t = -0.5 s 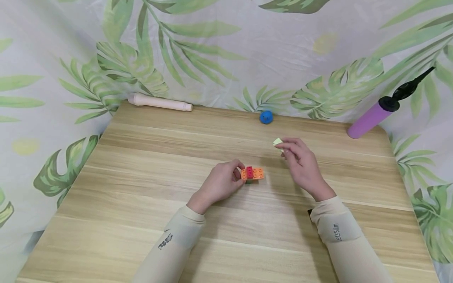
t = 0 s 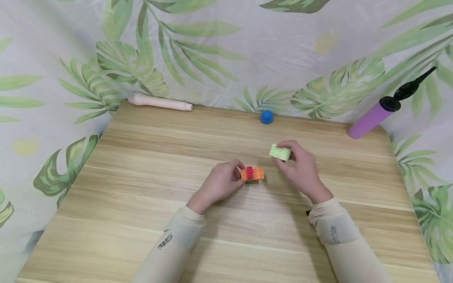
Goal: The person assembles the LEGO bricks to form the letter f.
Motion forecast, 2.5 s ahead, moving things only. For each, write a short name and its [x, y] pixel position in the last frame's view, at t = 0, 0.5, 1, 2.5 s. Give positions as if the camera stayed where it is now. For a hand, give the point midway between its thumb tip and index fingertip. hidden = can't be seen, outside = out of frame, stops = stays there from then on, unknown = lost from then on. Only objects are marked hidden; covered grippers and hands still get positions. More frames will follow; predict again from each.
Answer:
light green LEGO brick: [280, 153] [260, 164] [256, 168] [253, 167]
right hand: [267, 153] [246, 164] [243, 168] [244, 168]

